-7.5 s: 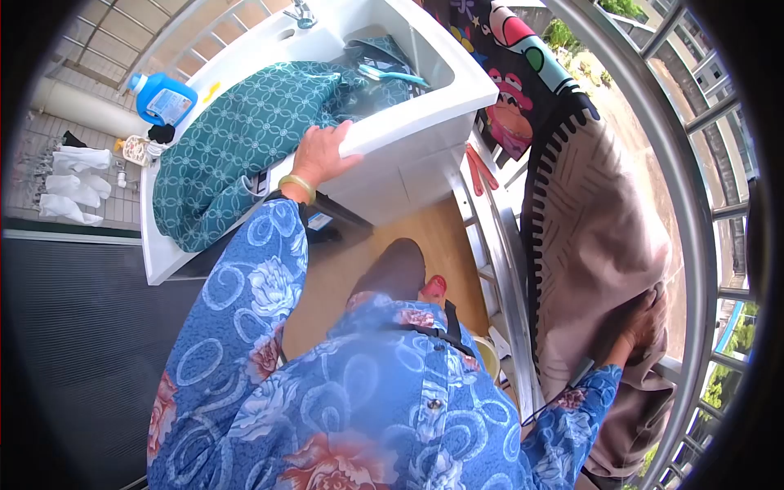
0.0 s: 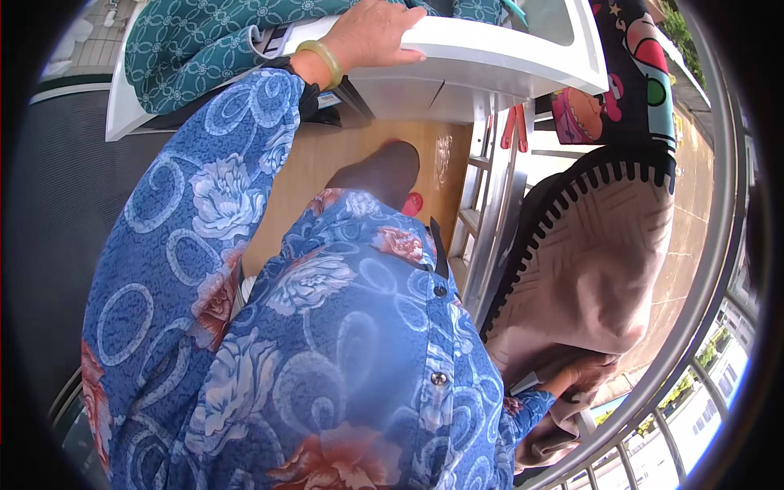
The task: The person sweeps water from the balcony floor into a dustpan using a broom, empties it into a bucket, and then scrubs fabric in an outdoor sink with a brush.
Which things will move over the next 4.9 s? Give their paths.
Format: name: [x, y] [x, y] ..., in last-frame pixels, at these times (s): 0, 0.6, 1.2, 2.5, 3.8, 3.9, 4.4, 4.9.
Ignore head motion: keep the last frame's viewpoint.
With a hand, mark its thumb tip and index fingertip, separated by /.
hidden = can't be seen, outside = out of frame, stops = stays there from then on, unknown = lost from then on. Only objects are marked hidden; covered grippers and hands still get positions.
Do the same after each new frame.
left hand: [422, 53]/[419, 15] [418, 45]/[408, 20] [427, 46]/[417, 18] [433, 45]/[426, 17] [465, 115]/[462, 74] [464, 118]/[464, 74] [467, 117]/[469, 74] [463, 106]/[466, 64]

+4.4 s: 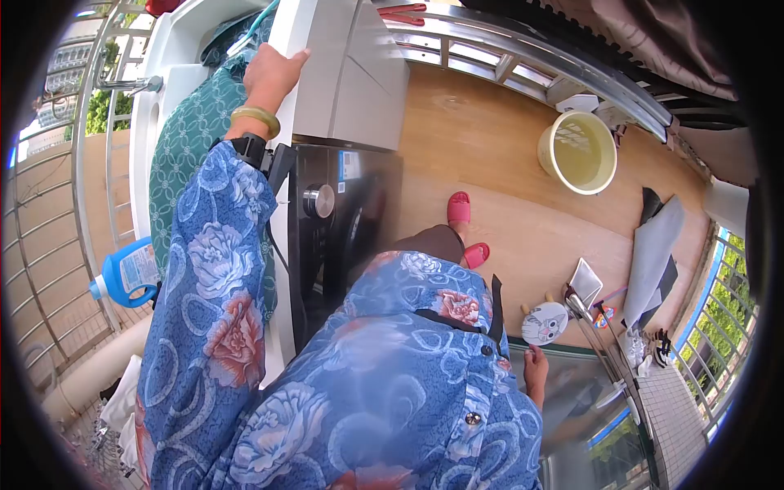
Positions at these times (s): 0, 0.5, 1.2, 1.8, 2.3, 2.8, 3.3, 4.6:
left hand: [308, 53]/[273, 56] [301, 58]/[268, 60] [311, 56]/[272, 56] [301, 58]/[261, 58] [296, 61]/[258, 61] [294, 62]/[253, 59] [294, 57]/[256, 55] [293, 54]/[256, 57]
right hand: [528, 354]/[532, 348] [509, 379]/[511, 374] [553, 327]/[552, 321] [541, 339]/[541, 334] [533, 337]/[533, 332] [528, 340]/[526, 335] [528, 342]/[527, 336] [502, 354]/[500, 350]

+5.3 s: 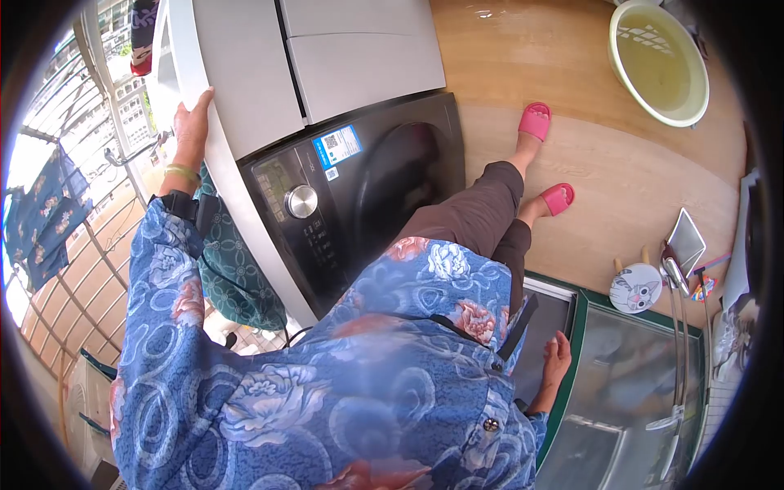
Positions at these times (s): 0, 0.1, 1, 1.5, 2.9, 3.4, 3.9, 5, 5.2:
long-handled metal dustpan: [685, 244] [685, 244] [685, 244] [685, 244] [685, 244] [685, 244] [675, 225] [567, 105] [566, 101]
broom with metal handle: [685, 341] [685, 341] [685, 341] [685, 341] [685, 341] [682, 334] [693, 319] [634, 190] [633, 190]
left hand: [211, 88]/[200, 94] [212, 88]/[202, 95] [216, 90]/[200, 101] [211, 94]/[195, 104] [545, 320]/[556, 283] [510, 342]/[506, 316] [553, 321]/[551, 296] [584, 266]/[588, 244] [574, 255]/[580, 227]
right hand: [554, 340]/[558, 332] [555, 342]/[559, 334] [571, 337]/[578, 326] [583, 332]/[589, 323] [668, 449]/[671, 430] [682, 402]/[680, 390] [685, 388]/[687, 365] [596, 284]/[588, 273] [576, 287]/[574, 279]

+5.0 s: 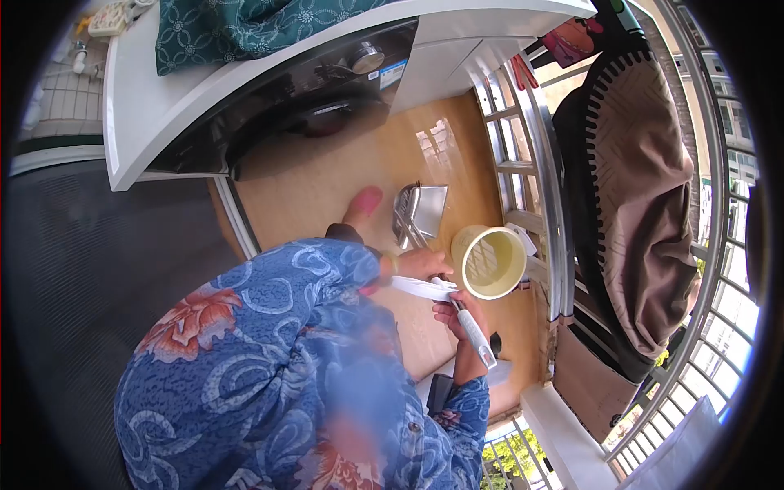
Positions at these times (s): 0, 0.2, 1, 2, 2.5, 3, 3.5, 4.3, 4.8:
long-handled metal dustpan: [425, 211] [428, 209] [428, 166] [397, 157] [393, 158] [392, 158] [392, 159] [382, 160] [383, 161]
broom with metal handle: [439, 282] [442, 282] [465, 226] [465, 172] [471, 207] [454, 183] [468, 188] [467, 201] [438, 184]
left hand: [438, 284]/[449, 276] [441, 274]/[456, 266] [432, 180]/[439, 171] [376, 146]/[375, 135] [380, 139]/[380, 143] [376, 139]/[379, 139] [376, 143]/[377, 142] [363, 148]/[364, 147] [365, 149]/[365, 150]
right hand: [456, 294]/[442, 288] [459, 286]/[446, 284] [480, 240]/[473, 232] [452, 172]/[450, 172] [473, 224]/[472, 219] [442, 185]/[441, 184] [458, 201]/[460, 195] [466, 229]/[470, 219] [435, 199]/[441, 191]

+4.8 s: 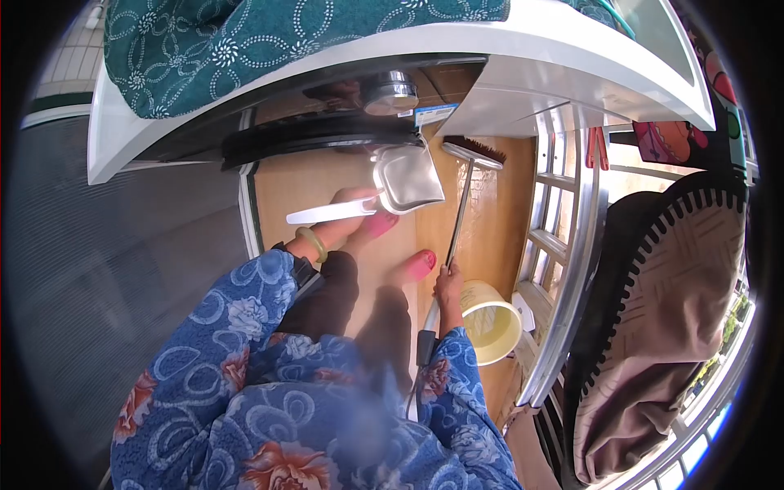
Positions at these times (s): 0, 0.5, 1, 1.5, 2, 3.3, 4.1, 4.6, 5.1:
long-handled metal dustpan: [408, 179] [409, 181] [407, 183] [416, 187] [410, 189] [408, 198] [404, 195] stops
broom with metal handle: [458, 227] [486, 243] [446, 261] [468, 226] [464, 264] [437, 240] [437, 241] [477, 242] [437, 275]
left hand: [376, 199]/[377, 196] [376, 206]/[379, 201] [378, 208]/[383, 203] [354, 197]/[361, 190] [346, 194]/[353, 190] [355, 211]/[363, 205] [336, 193]/[343, 186] [346, 205]/[354, 201] [348, 209]/[357, 207]
right hand: [445, 265]/[455, 255] [467, 292]/[474, 282] [445, 329]/[454, 315] [453, 267]/[461, 258] [450, 323]/[458, 312] [428, 290]/[437, 279] [427, 292]/[435, 281] [454, 287]/[462, 279] [429, 340]/[436, 328]

